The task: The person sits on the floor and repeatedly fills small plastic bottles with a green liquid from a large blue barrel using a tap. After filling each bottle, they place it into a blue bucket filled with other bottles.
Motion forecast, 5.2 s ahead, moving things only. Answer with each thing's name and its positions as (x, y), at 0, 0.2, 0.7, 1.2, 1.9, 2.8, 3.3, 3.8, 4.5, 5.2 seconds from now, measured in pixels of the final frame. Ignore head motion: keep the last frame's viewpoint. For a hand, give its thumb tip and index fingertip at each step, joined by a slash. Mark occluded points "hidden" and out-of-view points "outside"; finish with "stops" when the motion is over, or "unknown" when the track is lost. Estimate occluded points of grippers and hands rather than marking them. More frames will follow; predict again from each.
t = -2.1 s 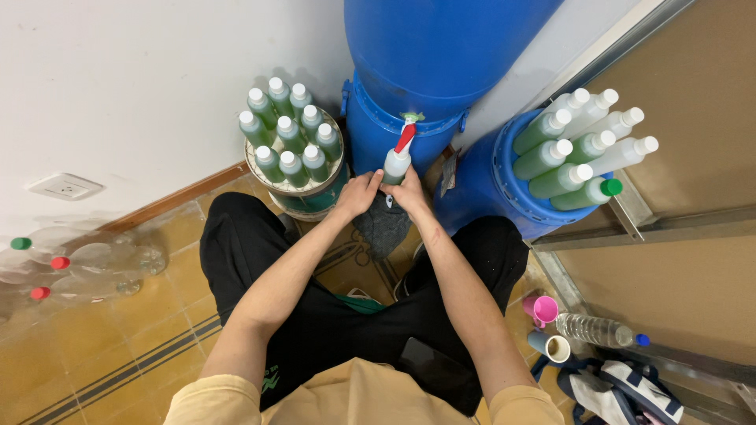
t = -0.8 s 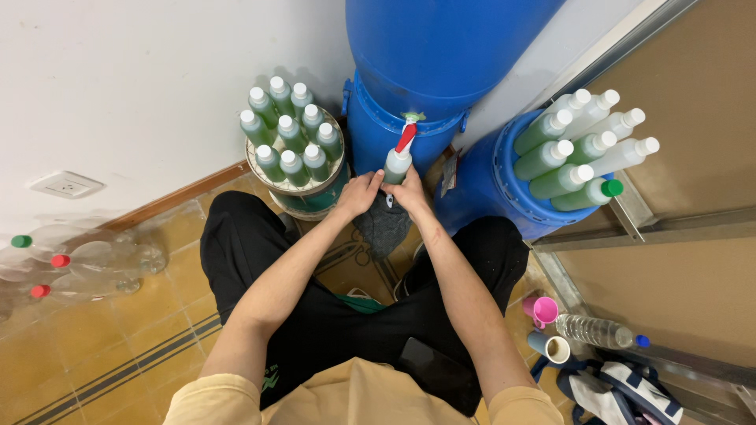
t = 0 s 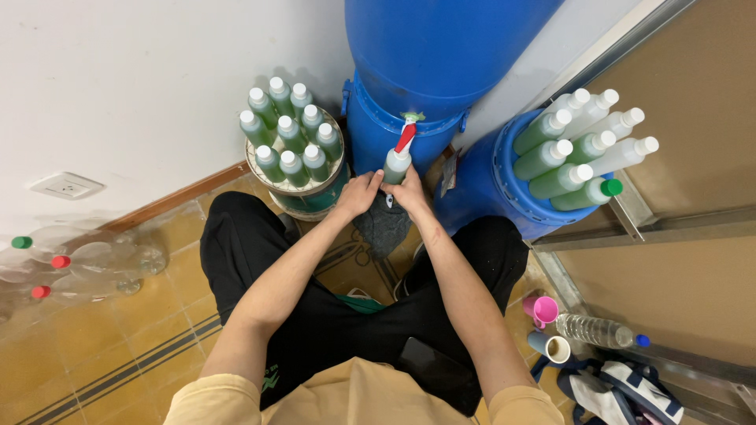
small white-capped plastic bottle: (396, 166) (396, 167) (395, 166) (394, 165) (390, 166) (390, 183) (424, 191) (717, 190) (626, 177) (623, 176)
left hand: (382, 169)/(382, 186) (381, 171)/(382, 186) (375, 149)/(379, 143) (391, 147)/(393, 126) (370, 151)/(378, 141) (383, 165)/(386, 151) (402, 185)/(400, 157) (411, 209)/(413, 206) (408, 208)/(410, 206) (405, 212)/(408, 212)
right hand: (375, 182)/(389, 163) (376, 182)/(390, 163) (376, 175)/(390, 157) (374, 173)/(387, 151) (369, 177)/(388, 155) (370, 196)/(384, 172) (396, 213)/(398, 187) (672, 174)/(697, 176) (596, 198)/(604, 162) (619, 138)/(639, 127)

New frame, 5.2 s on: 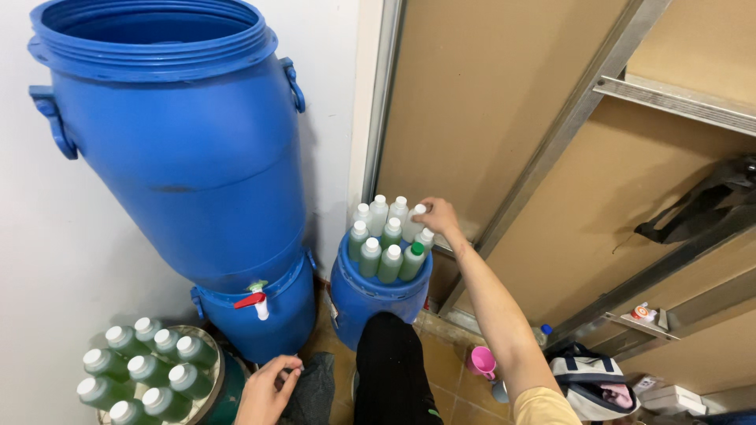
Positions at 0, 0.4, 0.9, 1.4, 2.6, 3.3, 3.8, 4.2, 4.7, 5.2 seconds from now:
small white-capped plastic bottle: (413, 222) (393, 210) (266, 357) (257, 354) (270, 328) (280, 326) (273, 332) stops
red tap handle: (249, 301) (249, 301) (249, 301) (249, 301) (265, 292) (269, 293) (271, 300) stops
left hand: (297, 368)/(301, 366) (291, 361)/(295, 355) (267, 348)/(268, 334) (257, 335)/(243, 342) (268, 302)/(249, 298) (272, 297)/(258, 310) (300, 388)/(293, 396) outside outside outside
right hand: (410, 218)/(417, 205) (397, 210)/(410, 188) (265, 360)/(269, 325) (252, 380)/(253, 343) (258, 353)/(266, 316) (258, 348)/(264, 320) (263, 354)/(269, 323) stops

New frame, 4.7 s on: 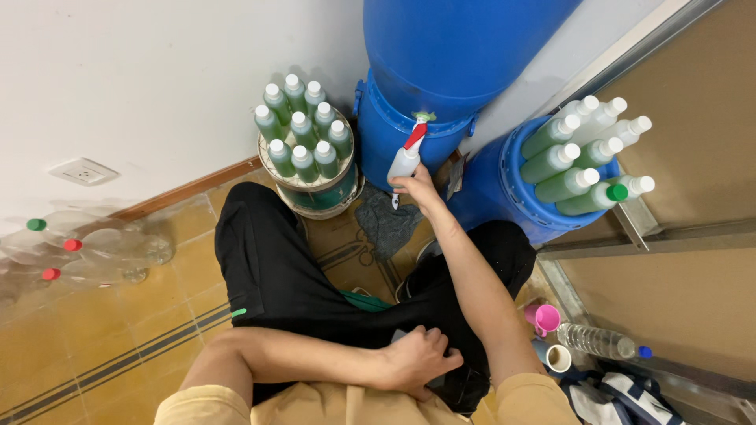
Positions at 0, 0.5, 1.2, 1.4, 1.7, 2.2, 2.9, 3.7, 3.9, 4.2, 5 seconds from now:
black smartphone: (425, 364) (443, 374) (431, 363) (415, 321) (446, 289) (433, 316) (464, 396) (458, 402) (448, 385) stops
left hand: (428, 397)/(451, 354) (415, 396)/(436, 348) (406, 385)/(409, 340) (391, 360)/(387, 305) (420, 326)/(414, 268) (403, 350)/(408, 291) (449, 408)/(463, 371) (443, 416)/(448, 378) (429, 354)/(425, 331) (397, 175)/(392, 177) (398, 159)/(400, 167)

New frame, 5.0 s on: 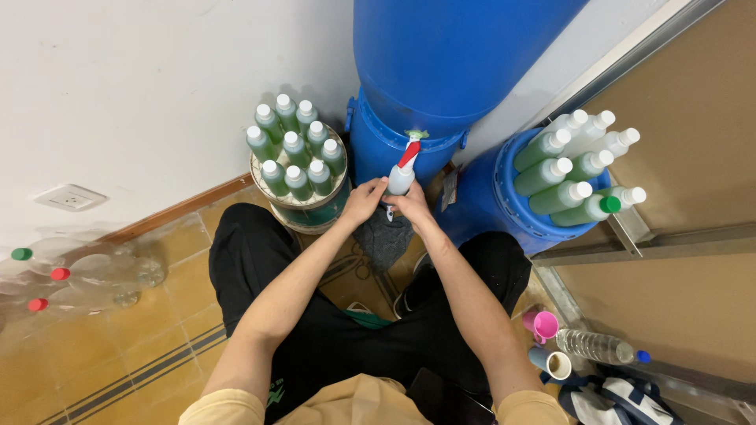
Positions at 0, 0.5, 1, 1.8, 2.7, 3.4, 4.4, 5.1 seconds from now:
left hand: (390, 175)/(393, 181) (387, 177)/(393, 179) (384, 180)/(392, 179) (386, 179)/(394, 179) (386, 180)/(394, 179) (385, 180)/(393, 179) (384, 180)/(393, 179) (377, 182)/(381, 167)

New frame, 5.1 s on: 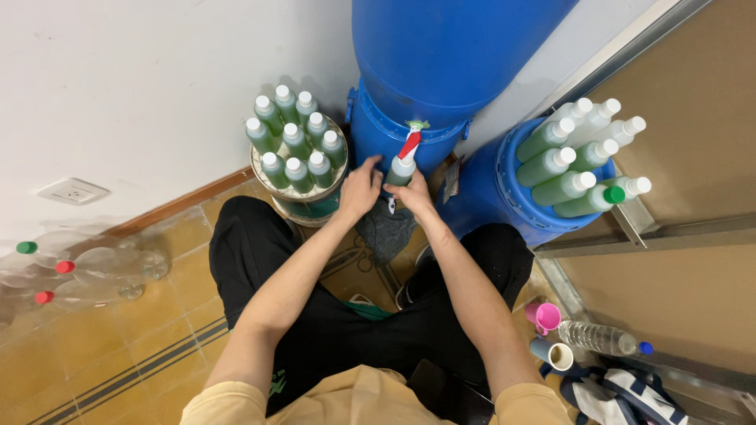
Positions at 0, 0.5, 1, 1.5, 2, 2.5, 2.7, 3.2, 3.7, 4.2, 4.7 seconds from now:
small white-capped plastic bottle: (399, 171) (404, 174) (402, 177) (386, 198) (388, 201) (389, 201) (396, 206) (711, 150) (649, 163) (638, 174) (638, 174)
small white-capped plastic bottle: (619, 133) (619, 133) (619, 133) (619, 133) (619, 133) (619, 133) (619, 133) (619, 133) (619, 133) (624, 136) (709, 110)
left hand: (379, 173)/(383, 158) (396, 159)/(402, 139) (392, 152)/(401, 128) (391, 197)/(396, 183) (401, 192)/(403, 177) (399, 196)/(394, 166) (400, 199)/(401, 175) (412, 225)/(416, 217) (407, 217)/(413, 213) stops
right hand: (380, 183)/(392, 169) (378, 183)/(392, 165) (372, 180)/(395, 162) (368, 208)/(379, 187) (365, 205)/(384, 182) (363, 212)/(381, 187) (370, 226)/(378, 200) (651, 141)/(715, 130) (614, 164)/(632, 157) (632, 128)/(655, 96) (724, 105)/(749, 80)

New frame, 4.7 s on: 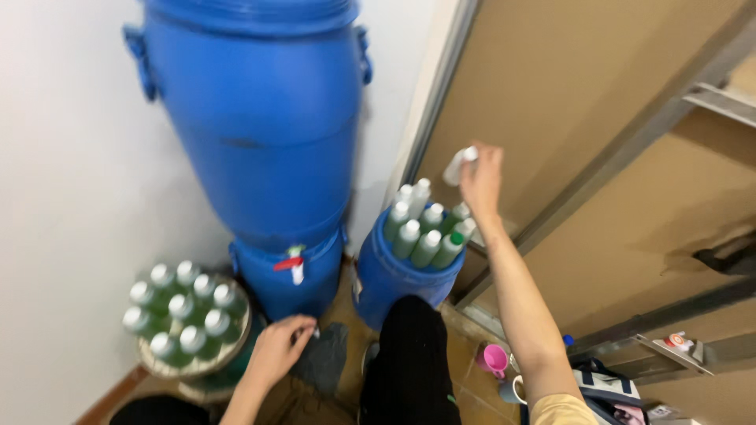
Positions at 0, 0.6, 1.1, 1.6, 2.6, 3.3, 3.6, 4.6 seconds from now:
small white-capped plastic bottle: (459, 166) (297, 320) (297, 321) (295, 324) (306, 293) (312, 295) (301, 298) (301, 296)
red tap handle: (288, 263) (288, 263) (288, 263) (288, 263) (303, 261) (304, 261) (300, 266) (300, 266)
left hand: (309, 331)/(315, 325) (296, 310)/(297, 296) (295, 320)/(293, 303) (291, 310)/(293, 284) (307, 267)/(288, 264) (312, 262)/(297, 277) (284, 304)/(286, 308) (290, 296)/(297, 299)
right hand: (468, 160)/(470, 144) (291, 332)/(292, 283) (293, 349)/(290, 329) (282, 347)/(284, 325) (279, 307)/(298, 281) (286, 321)/(298, 286) (290, 325)/(299, 292) (289, 323)/(296, 294)

